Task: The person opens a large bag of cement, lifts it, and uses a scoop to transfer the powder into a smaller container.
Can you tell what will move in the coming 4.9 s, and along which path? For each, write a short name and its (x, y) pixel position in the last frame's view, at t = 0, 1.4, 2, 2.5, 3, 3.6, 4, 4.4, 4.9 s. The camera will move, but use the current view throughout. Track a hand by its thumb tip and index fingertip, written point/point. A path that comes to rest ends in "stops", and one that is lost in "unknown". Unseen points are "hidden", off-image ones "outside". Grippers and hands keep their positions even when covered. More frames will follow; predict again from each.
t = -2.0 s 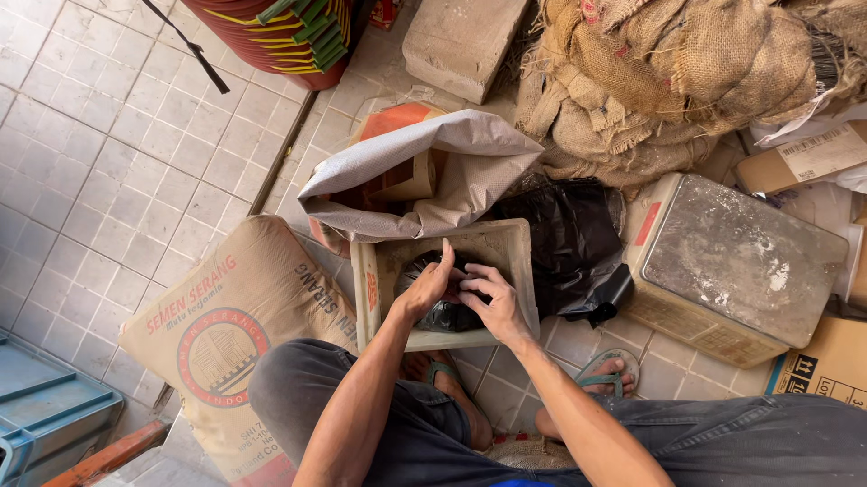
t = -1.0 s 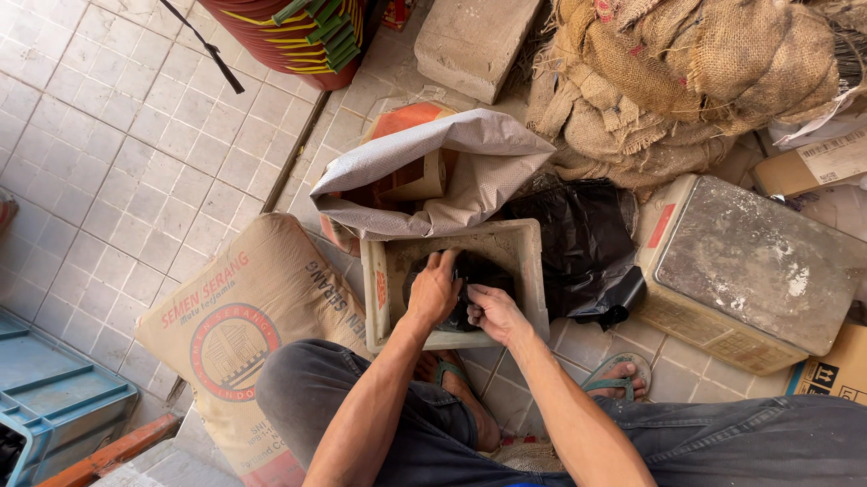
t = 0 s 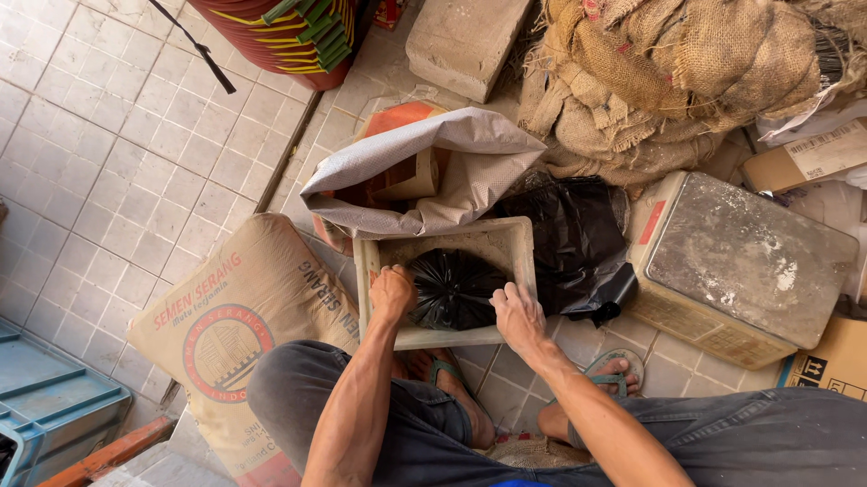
small filled black plastic bag: (452, 288) (835, 350) outside outside hidden hidden hidden hidden hidden
left hand: (404, 274)/(401, 286) (430, 237)/(424, 267) (463, 247)/(446, 270) (463, 265)/(451, 281) (440, 250)/(430, 259) (343, 186)/(336, 201) (303, 181)/(303, 189) (330, 174)/(323, 193) (313, 170)/(305, 196)
right hand: (484, 303)/(502, 310) outside outside outside outside (433, 194)/(438, 186) (406, 182)/(434, 194) (393, 165)/(419, 158) (415, 183)/(427, 165)

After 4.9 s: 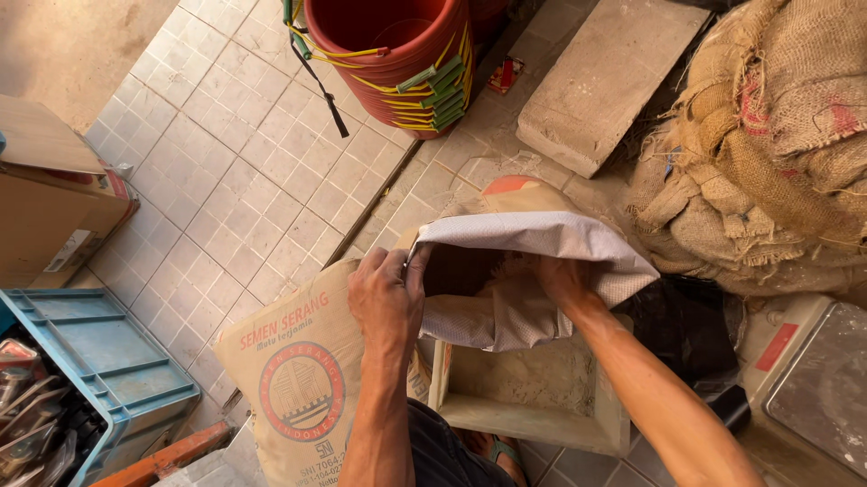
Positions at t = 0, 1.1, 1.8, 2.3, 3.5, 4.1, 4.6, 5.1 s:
open paper sack with rolled white rim: (522, 268) (512, 262) (542, 252) (535, 244) (325, 205) stops
beige plastic scoop: hidden (539, 411) (539, 411) (539, 411) (532, 382) (687, 386) outside outside
dusty rectangular plastic tub: (528, 386) (528, 386) (528, 386) (528, 386) (532, 370) (721, 372) outside outside
large brown and red Semen Serang cement bag: (301, 386) (301, 386) (301, 386) (301, 386) (301, 386) (301, 386) (301, 386) (330, 420)
left hand: (427, 257)/(412, 279) (409, 307)/(357, 273) (420, 307)/(393, 240) (433, 266)/(432, 262) (290, 300)/(265, 299) (333, 390)/(315, 380) outside outside
right hand: (513, 265)/(527, 247) (590, 335)/(643, 318) (698, 252)/(704, 269) (666, 219)/(668, 236) (607, 383)/(619, 379) (844, 465)/(851, 477) unknown

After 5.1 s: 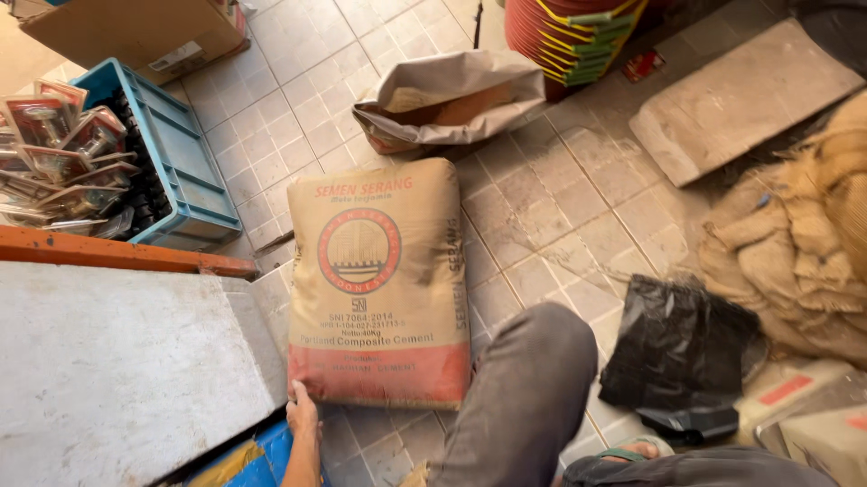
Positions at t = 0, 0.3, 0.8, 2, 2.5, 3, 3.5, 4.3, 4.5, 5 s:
large brown and red Semen Serang cement bag: (377, 284) (371, 278) (367, 249) (438, 247) (438, 243) (504, 226) (755, 168) outside outside outside
left hand: (293, 387)/(298, 408) (283, 363)/(292, 377) (285, 353)/(295, 370) (432, 364)/(454, 394) (442, 349)/(448, 381) (401, 354)/(375, 437) (570, 175)/(533, 233) (647, 124)/(602, 131) (651, 133)/(614, 126) (625, 148)/(587, 180)
right hand: (802, 391)/(808, 366) (538, 321)/(536, 308) (433, 351)/(459, 329) (549, 231)/(562, 237) (541, 259)/(556, 262) (622, 326)/(645, 361) (854, 412)/(855, 443) outside outside outside/(847, 390)

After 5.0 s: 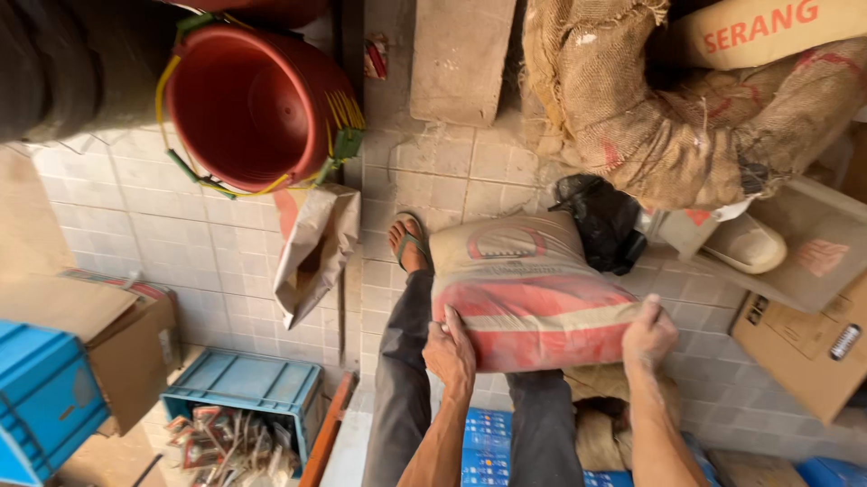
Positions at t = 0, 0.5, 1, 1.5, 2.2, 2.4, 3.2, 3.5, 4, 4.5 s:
large brown and red Semen Serang cement bag: (526, 295) (512, 300) (503, 290) (501, 279) (463, 217) (468, 212) (460, 226) (462, 225) (463, 236) (454, 233)
left hand: (451, 317)/(453, 344) (411, 338)/(412, 367) (426, 300)/(422, 314) (407, 298)/(394, 322) (371, 215)/(348, 228) (366, 232)/(346, 236) (351, 233)/(342, 265) (358, 231)/(358, 241) (368, 259)/(363, 255) (330, 257)/(326, 264)
right hand: (664, 299)/(650, 311) (622, 346)/(621, 374) (589, 326)/(592, 354) (588, 333)/(594, 368) (562, 263)/(574, 275) (557, 282)/(576, 298) (558, 286)/(562, 304) (556, 266)/(557, 271) (408, 261)/(412, 229) (513, 268)/(520, 238)

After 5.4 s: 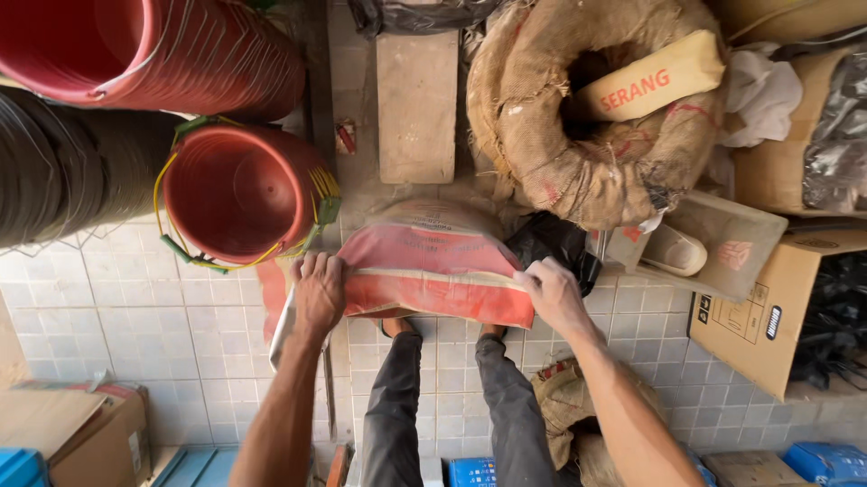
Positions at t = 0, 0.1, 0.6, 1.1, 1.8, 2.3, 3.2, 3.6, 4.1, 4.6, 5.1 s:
small utility knife: hidden hidden hidden hidden (335, 267) (327, 266) (395, 280) (412, 275) (460, 271) (468, 276) (462, 285)
left hand: (341, 280)/(338, 276) (340, 272)/(333, 272) (381, 347)/(365, 353) (351, 302)/(337, 308) (340, 289)/(342, 292) (328, 287)/(331, 291) (318, 280)/(325, 289) (405, 292)/(399, 278) (415, 309)/(401, 316) (452, 310)/(441, 320) (468, 305)/(467, 314)
right hand: (520, 277)/(529, 281) (535, 255)/(546, 260) outside (545, 55)/(559, 44) (341, 268)/(332, 268) (332, 267)/(325, 267) (398, 284)/(397, 291) (419, 281)/(422, 285) (469, 270)/(466, 276) (475, 277)/(475, 284) (465, 283)/(466, 294)

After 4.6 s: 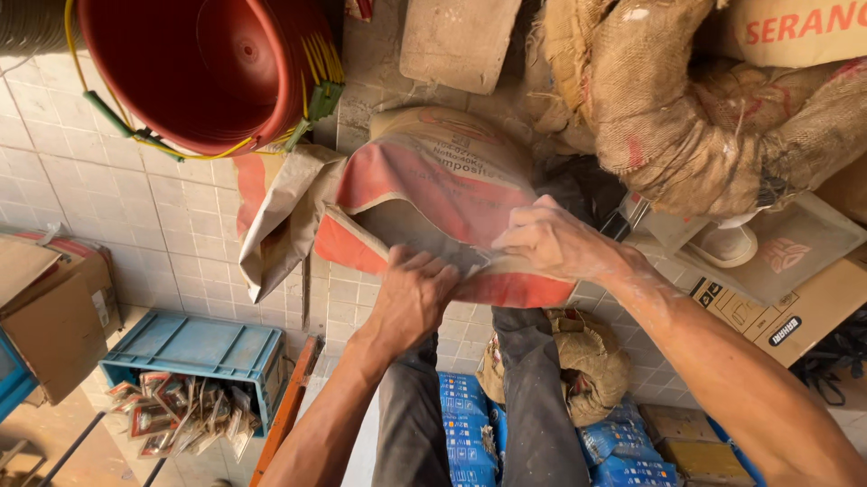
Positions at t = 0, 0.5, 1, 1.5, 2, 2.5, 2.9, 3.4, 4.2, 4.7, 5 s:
large brown and red Semen Serang cement bag: (440, 210) (440, 212) (453, 217) (462, 210) (506, 256) (516, 271) (506, 262) (487, 269) (491, 278) (466, 249) (471, 262)
small utility knife: (493, 252) (482, 259) (575, 268) (568, 272) (559, 313) (552, 315) (548, 318) (498, 331) (416, 313) (390, 302) (362, 301)
left hand: (464, 292)/(446, 299) (483, 284)/(478, 292) (538, 348)/(515, 318) (572, 305)/(553, 316) (582, 389)/(540, 367) (554, 369)/(531, 374) (532, 376)/(526, 370) (494, 404)/(492, 407) (392, 411)/(375, 433) (261, 393)/(260, 382) (177, 417)/(167, 361)
right hand: (503, 258)/(499, 263) (487, 259)/(484, 269) (594, 274)/(576, 269) (571, 279)/(560, 270) (560, 322)/(556, 318) (553, 324)/(546, 324) (547, 323)/(545, 323) (488, 325)/(493, 326) (410, 324)/(411, 320) (377, 310)/(376, 310) (356, 302)/(354, 308)

